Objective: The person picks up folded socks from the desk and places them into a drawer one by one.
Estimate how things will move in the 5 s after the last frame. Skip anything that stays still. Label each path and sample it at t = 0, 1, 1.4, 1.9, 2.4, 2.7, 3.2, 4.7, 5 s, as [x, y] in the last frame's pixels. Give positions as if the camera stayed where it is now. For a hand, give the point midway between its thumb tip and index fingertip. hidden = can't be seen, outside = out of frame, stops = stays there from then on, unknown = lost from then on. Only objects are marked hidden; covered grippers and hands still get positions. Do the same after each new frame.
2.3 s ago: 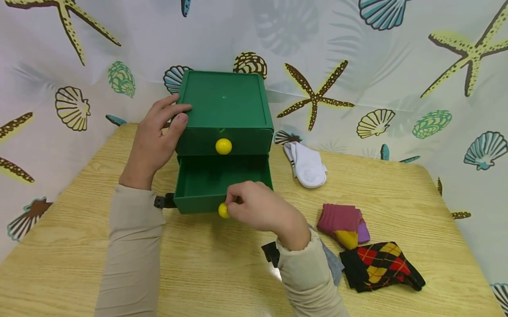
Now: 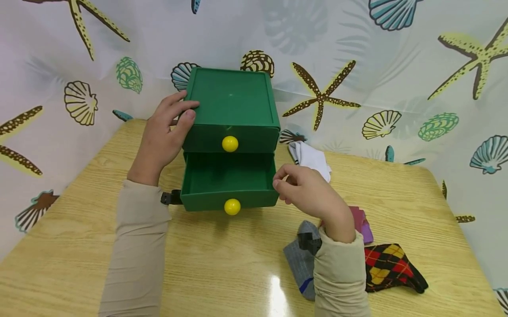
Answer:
right hand: [260, 182] [255, 189] [253, 205] [259, 205] [257, 205] [255, 206] [253, 207] [246, 212] [244, 213]

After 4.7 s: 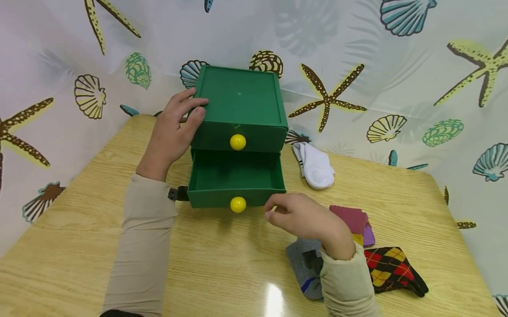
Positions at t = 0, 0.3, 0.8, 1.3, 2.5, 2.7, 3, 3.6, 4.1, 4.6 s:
folded gray socks: [308, 265] [308, 265] [308, 265] [308, 265] [308, 265] [308, 265] [315, 263] [300, 274] [289, 250] [258, 186]
right hand: [251, 210] [250, 211] [250, 208] [243, 202] [267, 212] [283, 220] [289, 229] [270, 235] [263, 212] [246, 161]

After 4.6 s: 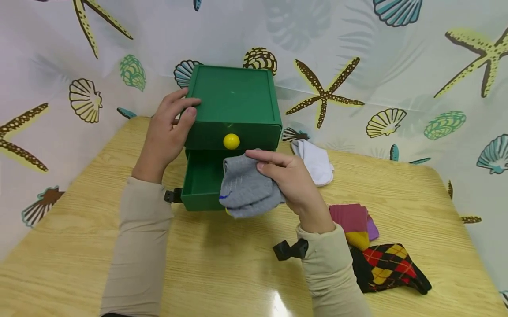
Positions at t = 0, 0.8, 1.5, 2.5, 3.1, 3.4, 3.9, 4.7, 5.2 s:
folded gray socks: [250, 185] [234, 185] [219, 177] stops
folded white socks: [316, 163] [316, 163] [316, 163] [316, 163] [316, 159] [301, 186] [300, 185] [295, 175] [302, 161]
right hand: [240, 160] [230, 155] [216, 168] [222, 166] [277, 166] [280, 165] [290, 173] [285, 155] [290, 140]

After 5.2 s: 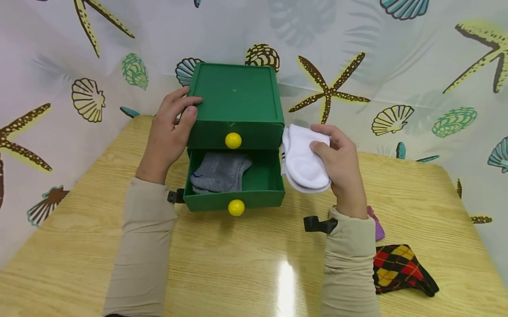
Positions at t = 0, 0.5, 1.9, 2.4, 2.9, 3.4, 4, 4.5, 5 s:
folded white socks: [306, 159] [314, 184] [274, 177] [276, 179] [262, 176] [253, 176] [251, 178] [253, 172] [253, 171]
right hand: [292, 138] [291, 156] [270, 142] [270, 158] [258, 161] [250, 170] [239, 174] [231, 183] [232, 177]

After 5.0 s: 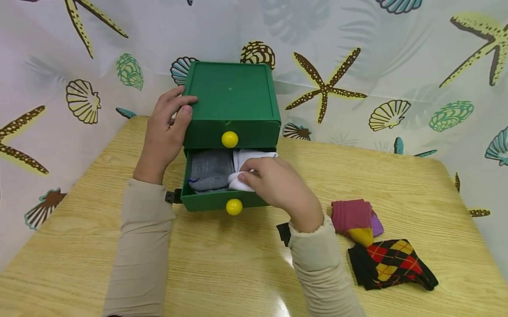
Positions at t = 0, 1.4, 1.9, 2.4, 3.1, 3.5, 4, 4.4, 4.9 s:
right hand: [229, 176] [240, 183] stops

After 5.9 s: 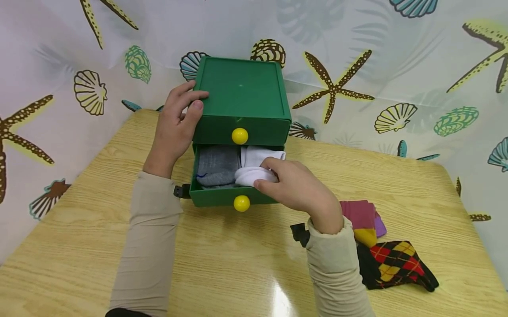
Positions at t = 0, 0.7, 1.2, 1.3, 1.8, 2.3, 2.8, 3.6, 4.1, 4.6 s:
green drawer with yellow knob: [240, 188] [240, 188] [240, 188] [240, 188] [240, 188] [240, 188] [240, 188] [239, 181] [239, 155] [238, 155]
right hand: [246, 178] [246, 178] [246, 178] [246, 178] [243, 175] [240, 189] [234, 182] [217, 197] [218, 172] [220, 180]

